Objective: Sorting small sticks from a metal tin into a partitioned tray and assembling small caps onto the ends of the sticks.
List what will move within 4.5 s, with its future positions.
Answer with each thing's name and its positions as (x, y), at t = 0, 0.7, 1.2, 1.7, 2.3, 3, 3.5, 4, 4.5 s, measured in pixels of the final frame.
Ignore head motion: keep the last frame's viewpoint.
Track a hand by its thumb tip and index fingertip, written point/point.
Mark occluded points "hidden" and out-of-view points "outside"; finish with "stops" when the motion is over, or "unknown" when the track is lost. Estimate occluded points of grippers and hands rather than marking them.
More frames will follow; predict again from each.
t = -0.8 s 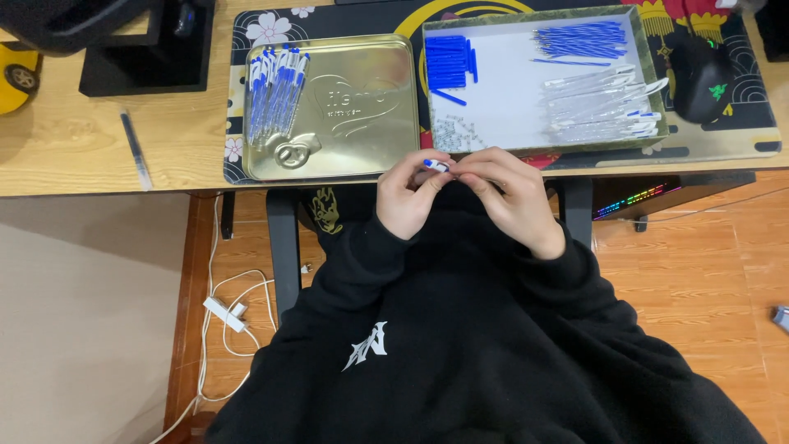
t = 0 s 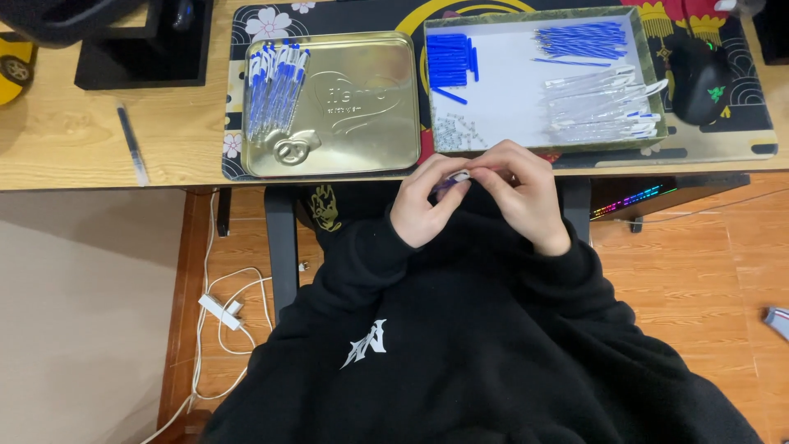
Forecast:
clear pen barrel with white clip: (451, 181) (450, 170) (448, 170) (445, 174) (469, 184) (465, 192) (452, 202) (461, 208) (458, 196)
small blue pen cap: (461, 176) (455, 166) (436, 169) (432, 171) (490, 173) hidden hidden hidden hidden
left hand: (469, 183)/(474, 161) (452, 172)/(459, 155) (457, 175)/(458, 154) (453, 174)/(454, 163) (467, 185)/(480, 172) (473, 195)/(489, 181) (469, 190)/(477, 173) (478, 192)/(487, 178) (440, 167)/(447, 144)
right hand: (472, 165)/(464, 163) (511, 160)/(478, 149) (474, 166)/(460, 169) (475, 168)/(457, 175) (484, 162)/(479, 163) (431, 54)/(432, 35) (571, 30)/(561, 43) (717, 33)/(721, 56) (532, 138)/(519, 132)

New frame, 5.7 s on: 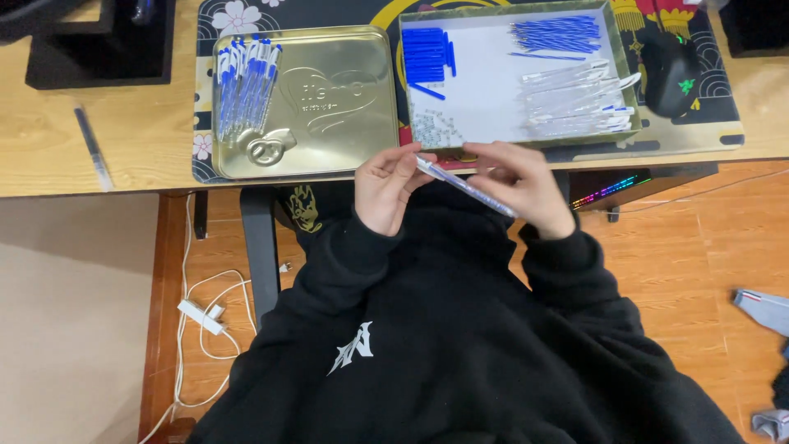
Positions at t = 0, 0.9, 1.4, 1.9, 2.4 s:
clear pen barrel with white clip: (466, 187) (485, 89) (501, 48) (473, 43) (438, 77)
thin blue ink refill: (472, 191) (462, 131) (453, 118) (412, 100) (403, 106)
left hand: (412, 155)/(420, 144) (441, 167)/(442, 158) (435, 160)/(440, 152) (408, 146)/(412, 139) (404, 142)/(410, 139)
right hand: (471, 173)/(465, 147) (463, 97)/(450, 107) (486, 91)/(480, 77) (464, 78)/(469, 85) (431, 120)/(427, 112)

